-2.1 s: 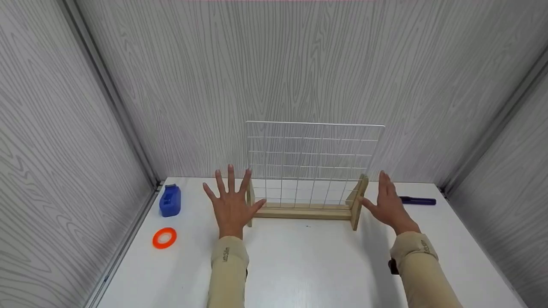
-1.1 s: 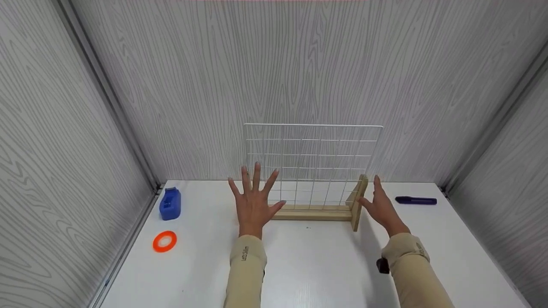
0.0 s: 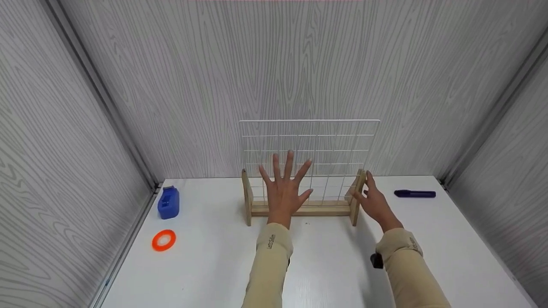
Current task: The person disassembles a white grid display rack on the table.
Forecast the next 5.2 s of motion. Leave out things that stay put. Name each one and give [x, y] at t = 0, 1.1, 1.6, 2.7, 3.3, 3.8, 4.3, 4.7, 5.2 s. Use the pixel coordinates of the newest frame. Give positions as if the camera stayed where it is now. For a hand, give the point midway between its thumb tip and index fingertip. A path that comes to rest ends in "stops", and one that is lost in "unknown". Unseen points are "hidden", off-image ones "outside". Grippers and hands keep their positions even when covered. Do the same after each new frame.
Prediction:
left hand: [308, 171] [325, 161] unknown

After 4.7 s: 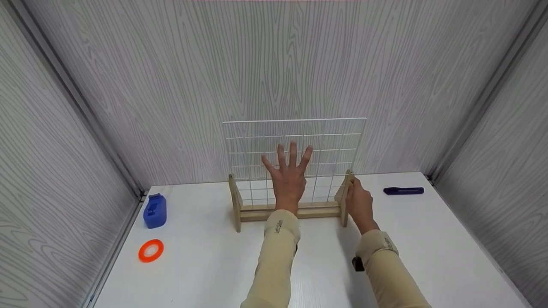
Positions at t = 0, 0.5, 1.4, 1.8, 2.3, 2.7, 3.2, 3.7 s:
white wire grid panel: [293, 167] [292, 163] [292, 157] [293, 152] [292, 147] [292, 141] [291, 136] [293, 135]
left hand: [303, 155] [302, 152] [303, 145] [303, 140] [303, 135] [303, 129] [303, 124] [304, 124]

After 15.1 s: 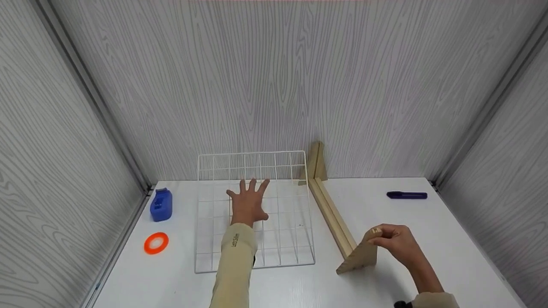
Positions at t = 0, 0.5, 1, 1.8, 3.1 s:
white wire grid panel: [253, 209] [256, 211] [258, 214] [261, 222] [260, 232]
left hand: [265, 193] [267, 195] [269, 197] [271, 205] [270, 214]

